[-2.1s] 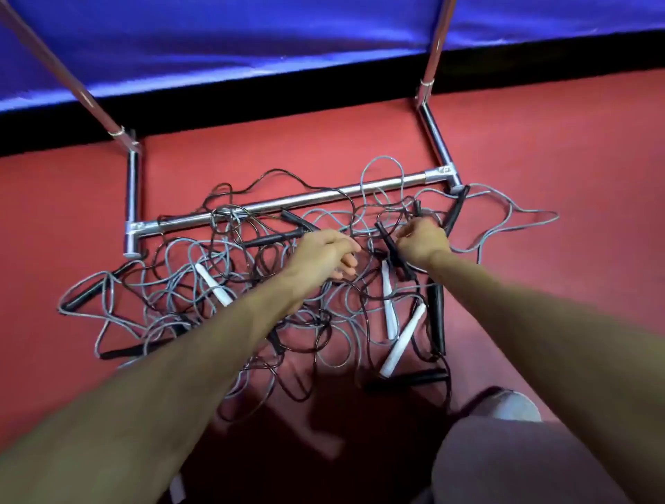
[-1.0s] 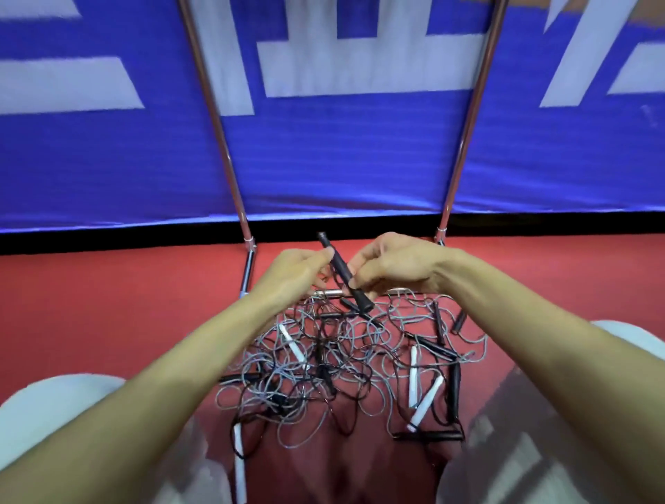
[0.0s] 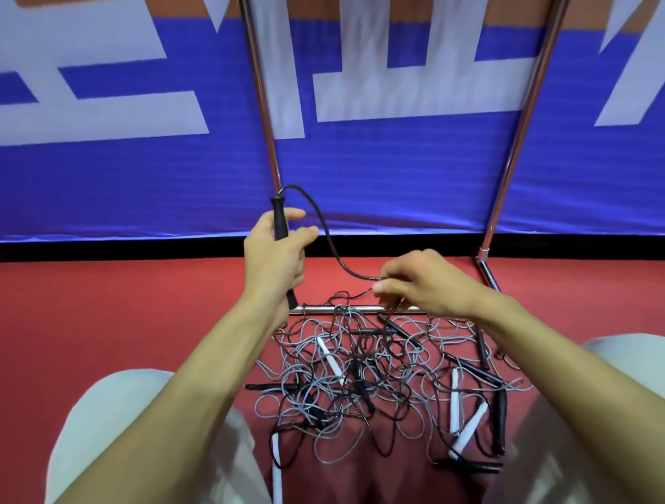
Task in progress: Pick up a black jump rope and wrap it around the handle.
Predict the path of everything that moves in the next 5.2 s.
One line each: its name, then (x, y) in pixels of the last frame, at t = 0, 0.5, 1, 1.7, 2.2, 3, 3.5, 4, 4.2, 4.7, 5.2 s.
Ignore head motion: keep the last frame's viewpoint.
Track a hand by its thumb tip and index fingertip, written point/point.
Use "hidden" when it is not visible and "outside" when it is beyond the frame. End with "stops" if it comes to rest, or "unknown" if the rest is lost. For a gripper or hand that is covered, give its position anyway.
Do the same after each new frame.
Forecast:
black jump rope: (282, 234) (367, 261) (325, 246) (349, 251) (373, 262) (306, 261) (384, 271) (348, 272) (322, 254) (380, 255) (362, 260)
left hand: (312, 231)/(305, 218) (392, 261)/(403, 278) (330, 206)/(344, 208) (370, 252)/(389, 249) (409, 264)/(422, 267) (310, 215)/(327, 215) (409, 273)/(419, 285) (367, 231)/(378, 229) (328, 212)/(331, 208) (399, 260)/(417, 267) (392, 257)/(403, 264)
right hand: (371, 284)/(382, 296) (436, 197)/(425, 213) (392, 270)/(368, 258) (444, 188)/(423, 202) (467, 196)/(459, 193) (391, 236)/(389, 241) (484, 180)/(483, 187) (426, 211)/(407, 229) (382, 285)/(354, 282) (454, 230)/(446, 221) (447, 199)/(439, 213)

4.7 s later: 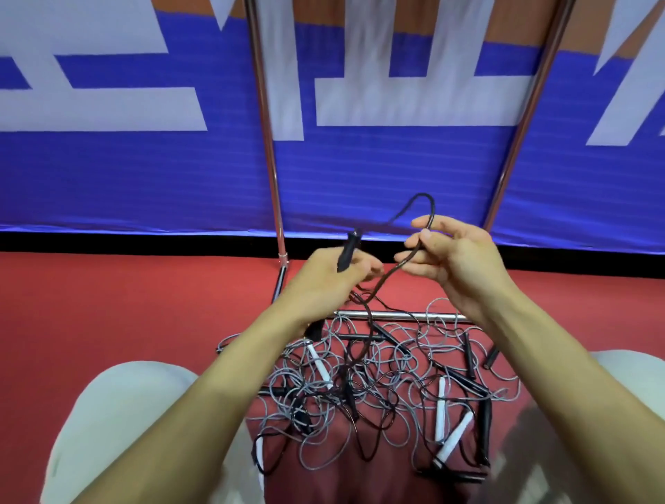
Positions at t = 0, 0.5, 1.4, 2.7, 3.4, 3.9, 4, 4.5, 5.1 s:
black jump rope: (346, 257) (328, 261) (270, 263) (274, 246) (334, 268) (333, 272) (320, 260) (274, 258) (320, 257)
left hand: (364, 262)/(381, 269) (357, 259)/(368, 267) (274, 217)/(288, 214) (281, 190)/(292, 189) (364, 263)/(380, 272) (351, 279)/(355, 292) (347, 261)/(352, 272) (279, 204)/(288, 205) (351, 260)/(369, 260)
right hand: (419, 234)/(411, 225) (413, 203)/(405, 217) (372, 243)/(362, 250) (331, 299)/(315, 297) (404, 219)/(399, 222) (440, 196)/(437, 201) (424, 197)/(414, 202) (334, 274)/(322, 265) (397, 208)/(396, 200)

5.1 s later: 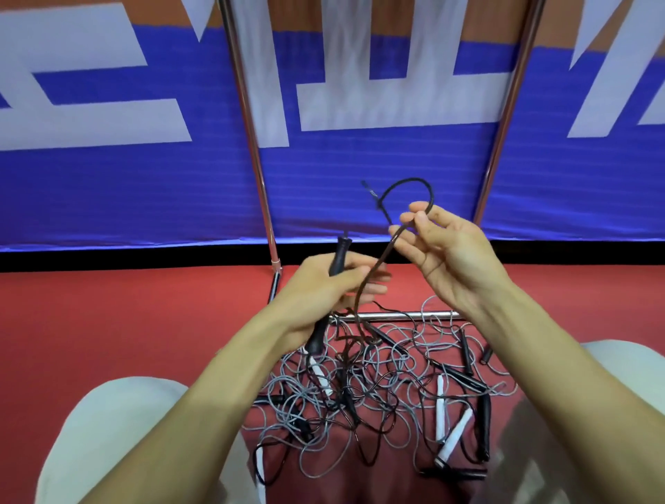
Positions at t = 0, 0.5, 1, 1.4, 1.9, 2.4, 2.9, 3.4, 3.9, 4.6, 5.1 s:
black jump rope: (337, 266) (332, 267) (290, 262) (317, 279) (369, 289) (300, 278) (319, 265) (356, 281) (358, 277) (355, 245) (256, 218)
left hand: (367, 269)/(385, 267) (367, 256)/(377, 254) (295, 206)/(307, 202) (343, 245)/(353, 238) (401, 300)/(413, 300) (310, 227)/(313, 223) (339, 250)/(350, 252) (359, 286)/(345, 295) (353, 281)/(340, 279) (362, 256)/(341, 279) (264, 200)/(277, 222)
right hand: (411, 215)/(410, 208) (434, 211)/(419, 217) (347, 293)/(343, 297) (397, 226)/(396, 232) (440, 213)/(440, 215) (364, 267)/(358, 282) (390, 256)/(383, 258) (385, 245)/(407, 272) (362, 250)/(392, 280) (398, 211)/(398, 252) (319, 313)/(342, 332)

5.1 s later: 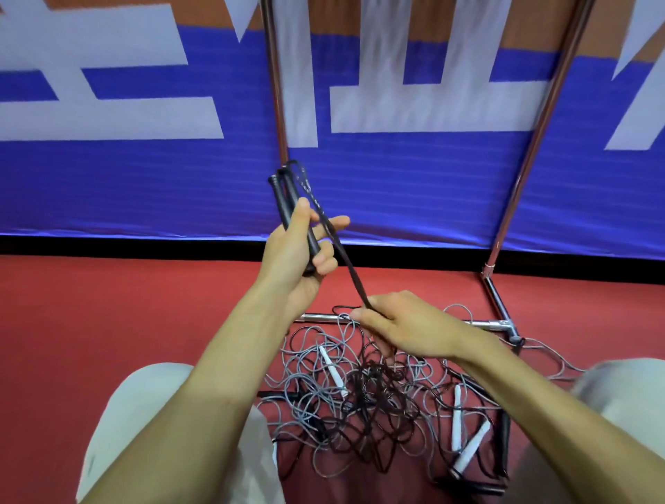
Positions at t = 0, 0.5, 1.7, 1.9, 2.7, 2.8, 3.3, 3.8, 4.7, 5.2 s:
black jump rope: (295, 216) (316, 218) (357, 247) (370, 267) (408, 296) (409, 297) (400, 250) (371, 270) (424, 311) (389, 271)
left hand: (304, 199)/(316, 221) (325, 220)/(315, 238) (329, 261)/(336, 270) (331, 261)/(336, 279) (426, 315)/(388, 314) (428, 321)/(391, 321) (375, 260)/(391, 244) (355, 288)/(357, 272) (436, 333)/(418, 327) (379, 294)/(395, 260)
right hand: (350, 314)/(372, 333) (386, 304)/(404, 318) (383, 319)/(409, 327) (391, 304)/(399, 310) (414, 259)/(421, 272) (415, 259)/(421, 273) (425, 231)/(413, 255) (398, 303)/(405, 310) (415, 277)/(427, 285) (398, 334)/(415, 332)

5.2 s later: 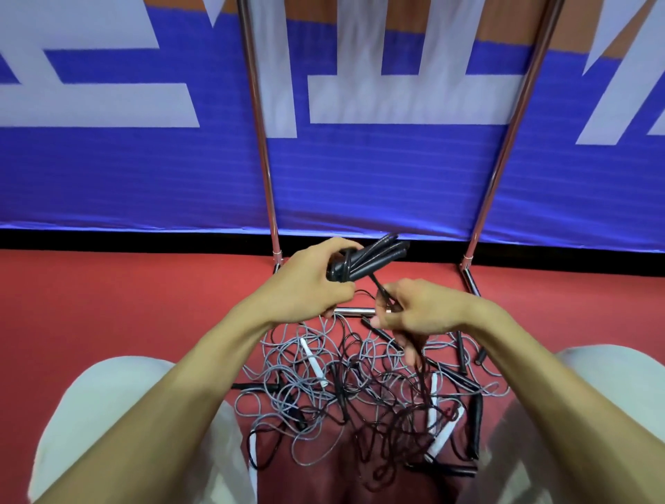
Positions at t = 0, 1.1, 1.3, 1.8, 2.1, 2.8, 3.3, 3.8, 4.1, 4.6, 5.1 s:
black jump rope: (359, 261) (391, 302) (384, 276) (360, 259) (325, 242) (382, 317) (370, 248) (336, 243) (346, 280) (389, 294) (357, 254)
left hand: (349, 284)/(365, 251) (398, 325)/(374, 321) (381, 295)/(377, 296) (359, 284)/(363, 257) (319, 267)/(308, 248) (391, 350)/(361, 324) (366, 278)/(369, 213) (324, 265)/(312, 248) (331, 297)/(325, 277) (395, 311)/(380, 309) (359, 275)/(355, 255)
right hand: (368, 323)/(385, 321) (385, 268)/(395, 262) (390, 265)/(377, 260) (373, 300)/(393, 314) (379, 303)/(393, 311) (383, 256)/(411, 260) (383, 248)/(387, 271) (375, 314)/(391, 321) (372, 286)/(370, 284) (387, 263)/(393, 264) (362, 288)/(371, 306)

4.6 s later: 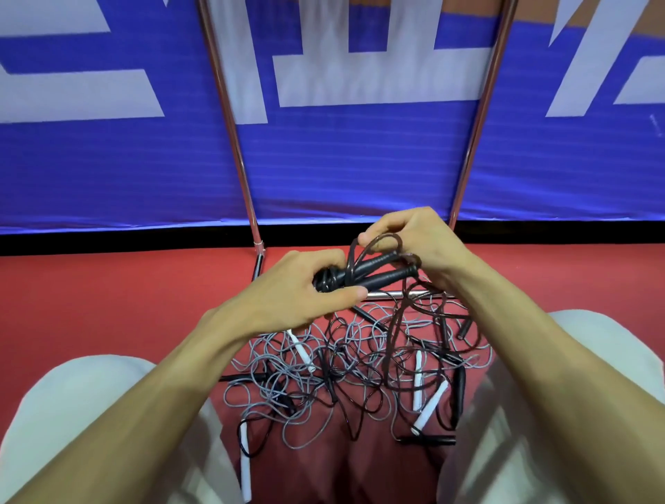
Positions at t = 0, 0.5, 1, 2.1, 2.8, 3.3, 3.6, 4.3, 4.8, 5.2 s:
black jump rope: (359, 274) (326, 237) (308, 257) (332, 241) (294, 240) (359, 311) (353, 303) (302, 232) (312, 266) (347, 293)
left hand: (364, 290)/(349, 290) (329, 258)/(323, 237) (303, 273)/(293, 252) (328, 251)/(322, 244) (296, 257)/(279, 241) (359, 339)/(340, 315) (359, 314)/(342, 308) (310, 246)/(299, 231) (309, 276)/(310, 257) (364, 311)/(345, 296)
right hand: (356, 244)/(361, 245) (334, 271)/(343, 288) (347, 279)/(348, 282) (329, 267)/(333, 281) (356, 290)/(346, 293) (357, 225)/(353, 224) (358, 231)/(355, 228) (335, 281)/(350, 296) (330, 293)/(328, 290) (345, 240)/(341, 242)

